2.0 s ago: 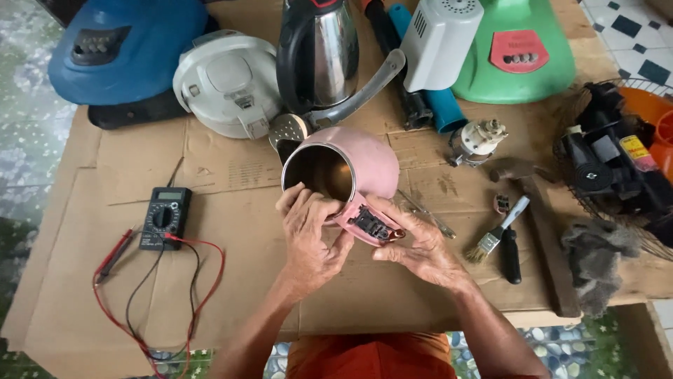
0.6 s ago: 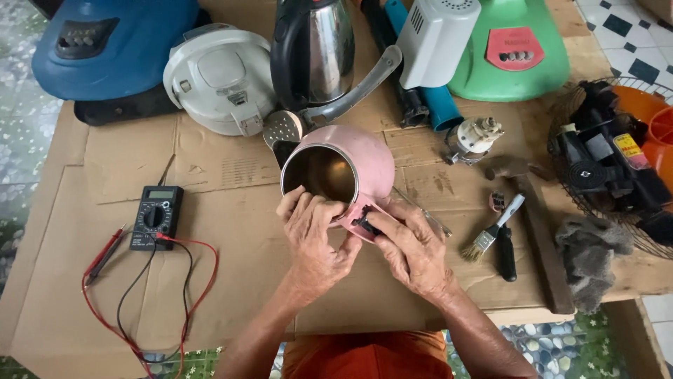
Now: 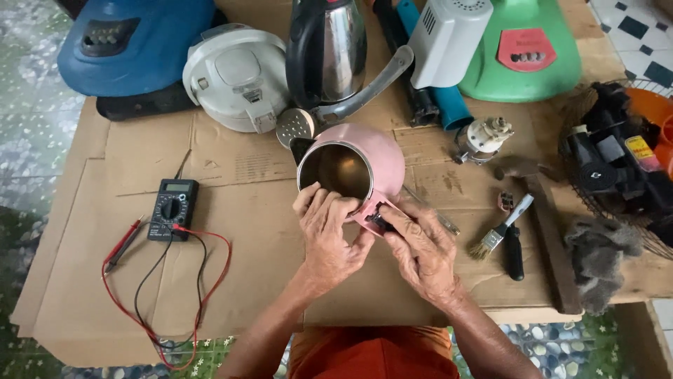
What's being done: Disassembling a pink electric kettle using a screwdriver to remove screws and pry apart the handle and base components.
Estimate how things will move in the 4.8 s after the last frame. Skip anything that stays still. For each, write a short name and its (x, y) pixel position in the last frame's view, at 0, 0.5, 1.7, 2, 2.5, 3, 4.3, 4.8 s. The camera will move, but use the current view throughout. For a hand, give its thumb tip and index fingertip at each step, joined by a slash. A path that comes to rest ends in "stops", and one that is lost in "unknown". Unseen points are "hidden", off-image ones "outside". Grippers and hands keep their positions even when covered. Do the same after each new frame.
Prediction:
pink electric kettle: (353, 175) (353, 173) (356, 169) (362, 168) (369, 171) (366, 173) stops
small paintbrush: (501, 228) (501, 228) (501, 228) (501, 228) (501, 228) (501, 228) (516, 217) (512, 214)
black-handled screwdriver: (513, 246) (513, 246) (513, 246) (513, 246) (513, 246) (513, 246) (513, 246) (519, 230)
left hand: (367, 217)/(358, 213) (366, 216)/(358, 212) (370, 212)/(359, 208) (375, 215)/(364, 210) (387, 216)/(377, 216) (382, 217)/(376, 217) (374, 212)/(358, 208) (378, 219)/(363, 213)
right hand: (387, 233)/(378, 210) (385, 231)/(379, 207) (400, 234)/(416, 206) (421, 217)/(420, 193) (403, 207)/(406, 200) (401, 207)/(404, 204) (456, 252)/(471, 235) (471, 253)/(485, 234)

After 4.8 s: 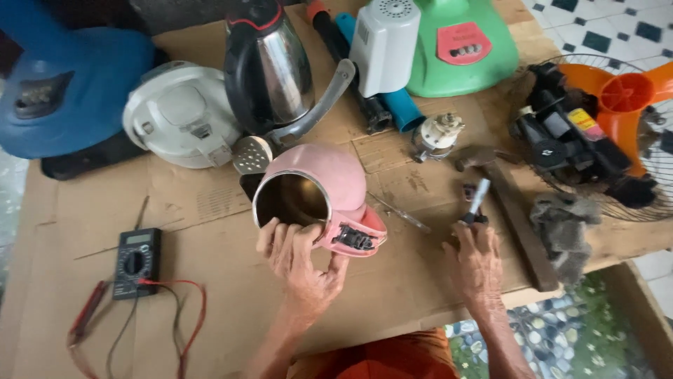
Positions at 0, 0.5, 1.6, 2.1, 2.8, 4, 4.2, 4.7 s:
clear-handled tester screwdriver: (402, 214) (402, 214) (402, 214) (418, 211) (418, 247) (410, 255) (410, 256) (402, 262)
small paintbrush: (473, 207) (458, 212) stops
right hand: (447, 248)/(457, 227) (503, 250)/(502, 248) (430, 238)/(437, 223) (436, 219)/(439, 214) (472, 262)/(476, 249) (460, 275)/(469, 266) (456, 277)/(460, 269) (433, 286)/(438, 275)

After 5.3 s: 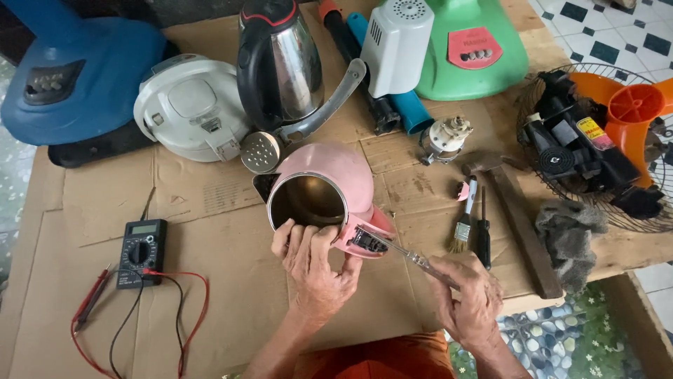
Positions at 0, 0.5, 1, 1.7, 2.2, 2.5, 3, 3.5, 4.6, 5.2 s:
pink electric kettle: (323, 194) (319, 194) (319, 195) stops
clear-handled tester screwdriver: (414, 258) (413, 257) (412, 256) (410, 253) (409, 255) (411, 256) (416, 256) (419, 247) (405, 247) (404, 249)
right hand: (427, 271)/(437, 259) (426, 275)/(433, 267) (430, 277)/(432, 270) (434, 284)/(437, 255) (432, 280)/(434, 251) (430, 278)/(427, 258) (435, 284)/(440, 251) (436, 269)/(444, 241) (413, 264)/(419, 247) (420, 261)/(417, 249)

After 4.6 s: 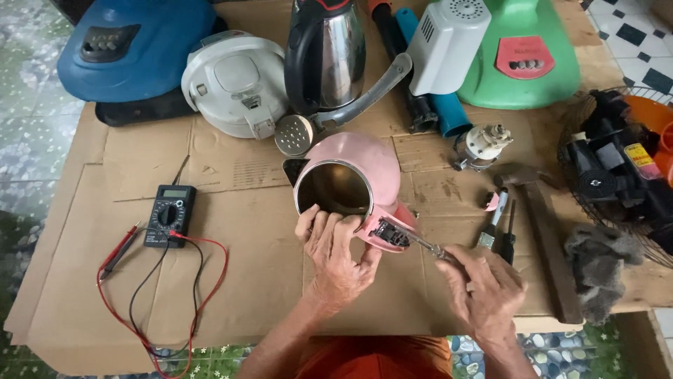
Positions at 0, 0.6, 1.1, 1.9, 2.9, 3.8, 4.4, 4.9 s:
clear-handled tester screwdriver: (433, 248) (433, 250) (438, 250) (436, 245) (435, 241) (438, 236) (439, 234) (444, 233)
right hand: (440, 267)/(447, 250) (448, 264)/(444, 252) (437, 260)/(448, 249) (441, 255)/(457, 248) (440, 252)/(453, 239) (450, 250)/(456, 231) (444, 254)/(457, 227) (447, 249)/(458, 225)

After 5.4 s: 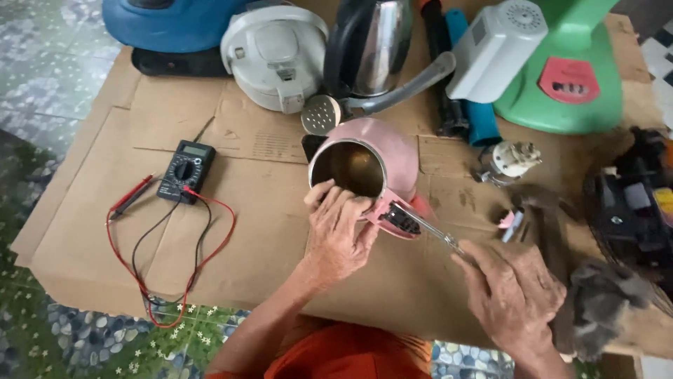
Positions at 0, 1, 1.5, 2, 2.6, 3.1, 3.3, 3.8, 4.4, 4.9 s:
pink electric kettle: (364, 166) (367, 171) (368, 169) (368, 167) (369, 168) (369, 170) (370, 169) (372, 178) (369, 178) (367, 180)
clear-handled tester screwdriver: (448, 240) (449, 244) (449, 244) (445, 246) (449, 250) (449, 251) (448, 252) (454, 265) (446, 267) (451, 261)
left hand: (375, 215)/(370, 211) (372, 222)/(369, 218) (374, 218)/(370, 217) (374, 216)/(368, 216) (379, 217)/(373, 214) (379, 218)/(371, 217) (378, 217)/(372, 219) (387, 227)/(376, 226) stops
right hand: (453, 254)/(467, 243) (449, 263)/(465, 238) (450, 254)/(466, 248) (448, 264)/(463, 246) (458, 269)/(471, 260) (457, 269)/(473, 261) (452, 278)/(472, 262) (457, 276)/(463, 273) (452, 283)/(454, 276) (452, 272)/(466, 267)

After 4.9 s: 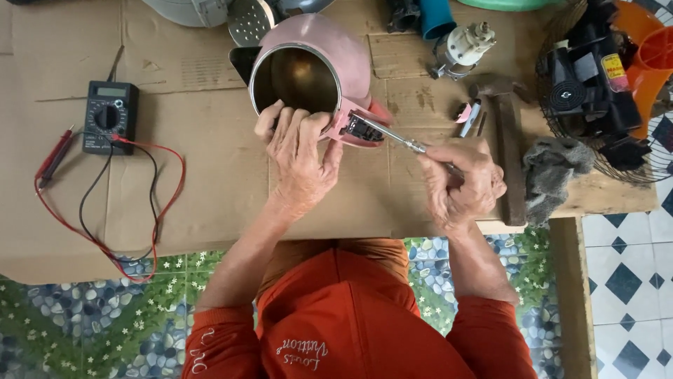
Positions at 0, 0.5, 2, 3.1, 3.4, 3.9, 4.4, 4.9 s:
left hand: (341, 127)/(329, 126) (341, 124)/(331, 125) (338, 131)/(327, 129) (336, 131)/(327, 130) (341, 132)/(331, 134) (346, 137)/(331, 135) (346, 142)/(330, 136) (348, 144)/(331, 136)
right hand: (414, 155)/(428, 149) (421, 144)/(435, 136) (416, 150)/(427, 141) (423, 151)/(429, 137) (435, 145)/(425, 137) (420, 156)/(430, 141) (430, 150)/(424, 147) (443, 152)/(426, 150)

